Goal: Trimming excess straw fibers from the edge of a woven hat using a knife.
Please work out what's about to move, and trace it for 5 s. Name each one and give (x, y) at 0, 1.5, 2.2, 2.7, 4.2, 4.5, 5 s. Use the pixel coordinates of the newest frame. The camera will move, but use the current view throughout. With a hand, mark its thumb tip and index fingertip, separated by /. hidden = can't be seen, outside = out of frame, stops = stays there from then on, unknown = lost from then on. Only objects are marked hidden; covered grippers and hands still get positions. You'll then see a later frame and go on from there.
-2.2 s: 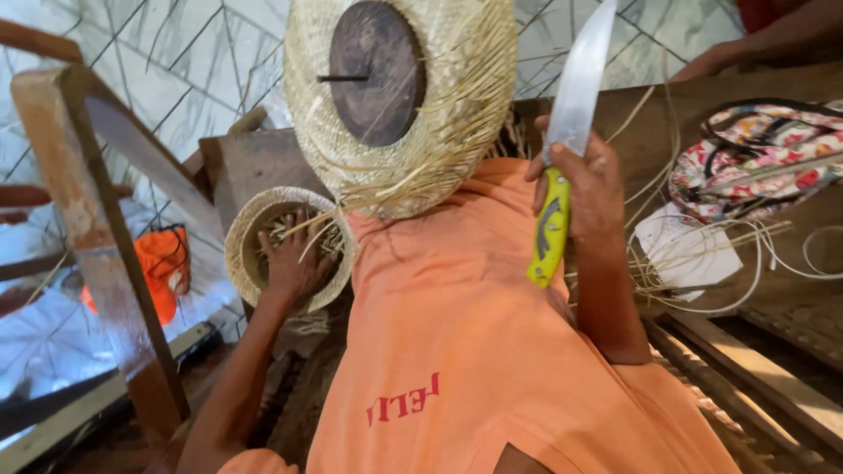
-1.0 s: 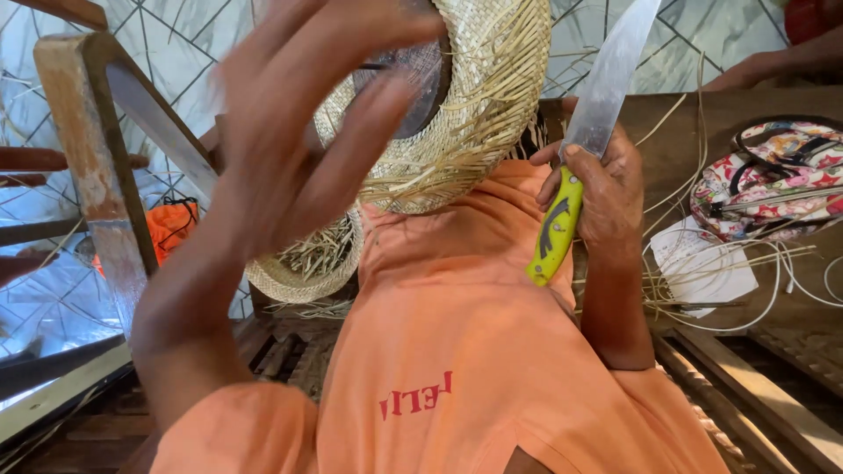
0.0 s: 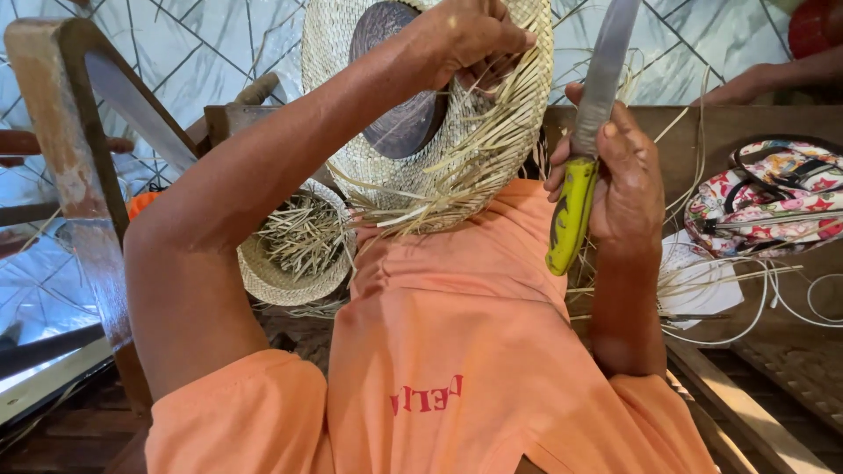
knife with yellow-green handle: (587, 136) (558, 111) (584, 97) (570, 103) (562, 113) stops
left hand: (534, 42)/(518, 59) (527, 38)/(514, 54) (518, 32)/(509, 55) (523, 35)/(507, 55) (527, 46)/(518, 66) (518, 36)/(495, 56) (529, 36)/(511, 57)
right hand: (603, 128)/(574, 92) (557, 68)/(552, 80) (588, 50)/(553, 32) (569, 61)/(555, 68) (568, 67)/(536, 80) (569, 61)/(538, 72) (564, 71)/(550, 68)

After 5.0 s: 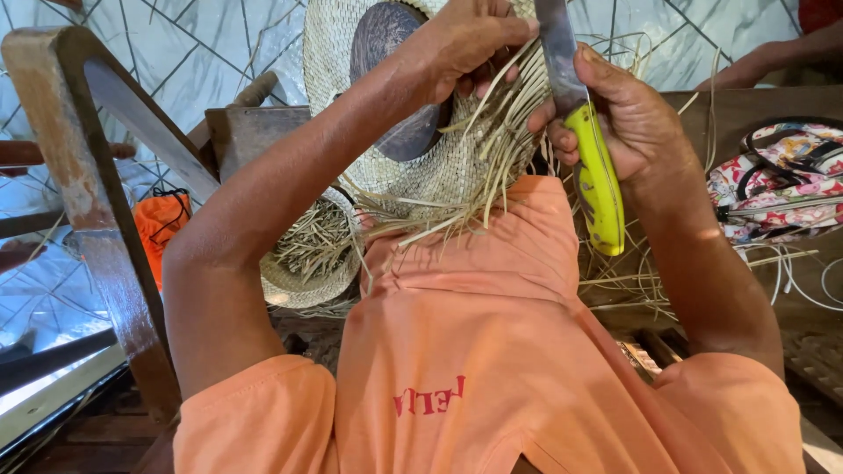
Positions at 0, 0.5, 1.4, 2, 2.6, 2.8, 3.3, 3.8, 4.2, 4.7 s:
knife with yellow-green handle: (576, 105) (574, 114) (571, 133) (606, 141) (567, 135) (566, 135) (583, 131) (591, 125) (587, 120) (583, 111)
left hand: (536, 31)/(518, 54) (534, 46)/(518, 58) (534, 52)/(535, 74) (526, 55)/(516, 78) (530, 54)/(514, 85) (535, 44)/(522, 68) (474, 17)/(479, 46) (511, 56)/(504, 75) (360, 120)/(359, 122) (299, 232)/(293, 229)
right hand: (573, 67)/(559, 64) (571, 73)/(555, 71) (575, 105)/(546, 72) (611, 100)/(579, 93) (553, 88)/(565, 82) (556, 95)/(566, 95) (579, 97)/(574, 90) (566, 95)/(589, 70) (565, 100)/(586, 79) (558, 90)/(579, 55)

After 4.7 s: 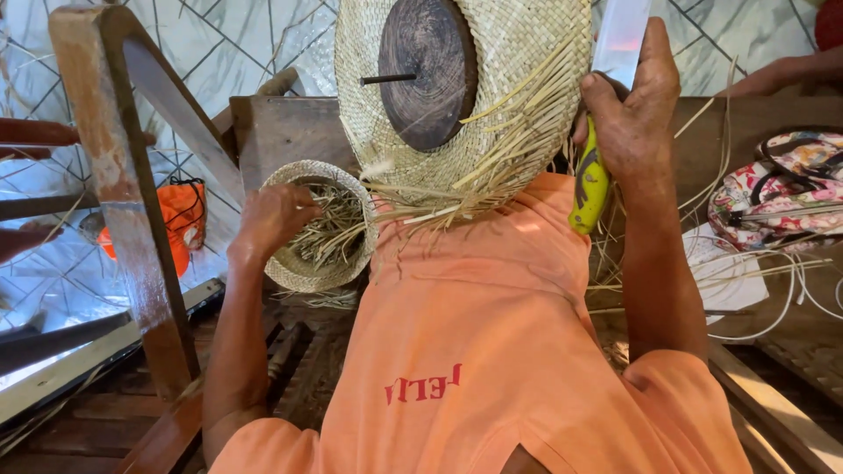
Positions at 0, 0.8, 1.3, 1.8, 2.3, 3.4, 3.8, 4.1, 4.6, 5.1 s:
knife with yellow-green handle: (609, 92) (613, 100) (605, 97) (601, 97) (598, 109) (594, 107) (596, 106) (593, 104) (597, 107) (595, 124)
left hand: (319, 212)/(314, 210) (563, 63)/(534, 78) (541, 59)/(534, 62) (573, 44)/(550, 67) (561, 55)/(554, 73) (567, 49)/(562, 66) (566, 48)/(563, 63) (566, 45)/(562, 61) (569, 48)/(566, 62) (571, 40)/(567, 53)
right hand: (584, 72)/(608, 35) (590, 79)/(610, 57) (586, 83)/(605, 64) (592, 70)/(604, 73) (593, 66)/(597, 78) (592, 61)/(590, 63) (590, 57)/(589, 61) (586, 55)/(586, 54) (589, 57)/(590, 53) (589, 75)/(585, 84)

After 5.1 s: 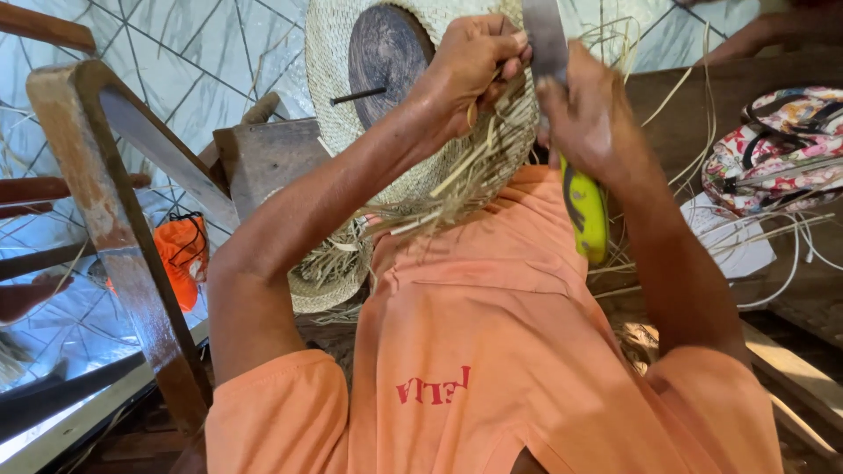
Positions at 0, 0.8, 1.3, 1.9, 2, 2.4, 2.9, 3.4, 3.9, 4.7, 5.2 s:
knife with yellow-green handle: (561, 116) (561, 112) (617, 100) (575, 103) (574, 100) (576, 108) (562, 114) (559, 114) (563, 121) (644, 118) (613, 119)
left hand: (529, 35)/(525, 49) (504, 40)/(501, 38) (506, 20)/(499, 36) (527, 76)/(513, 80) (528, 71)/(516, 77) (525, 69)/(518, 78) (531, 59)/(513, 73) (529, 63)/(509, 76) (530, 61)/(524, 69) (327, 175)/(323, 185) (318, 134)/(309, 166)
right hand: (548, 68)/(546, 78) (533, 90)/(527, 88) (601, 61)/(604, 51) (542, 86)/(556, 71) (540, 84)/(550, 63) (573, 80)/(578, 81) (549, 80)/(555, 81) (546, 74)/(551, 69) (541, 87)/(540, 87) (640, 83)/(642, 78) (608, 82)/(608, 67)

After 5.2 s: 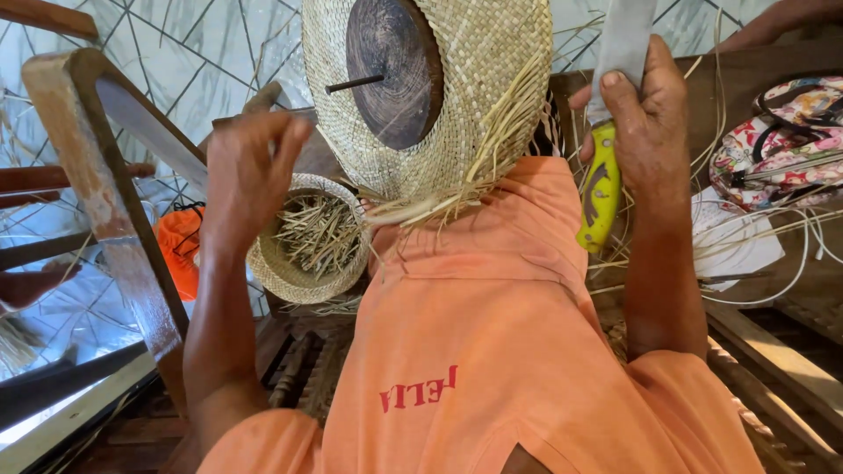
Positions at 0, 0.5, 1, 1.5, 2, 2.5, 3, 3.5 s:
knife with yellow-green handle: (609, 112) (586, 123) (581, 122) (561, 122) (551, 122) (565, 133) stops
left hand: (306, 127)/(298, 160) (532, 53)/(512, 75) (523, 89)/(500, 91) (518, 74)/(492, 84) (523, 70)/(506, 89) (511, 13)/(517, 33) (522, 92)/(490, 99) (520, 83)/(494, 94)
right hand: (603, 73)/(604, 57) (586, 86)/(584, 54) (576, 88)/(576, 53) (553, 89)/(553, 95) (538, 81)/(538, 87) (554, 115)/(550, 95) (561, 91)/(551, 68) (563, 96)/(559, 97)

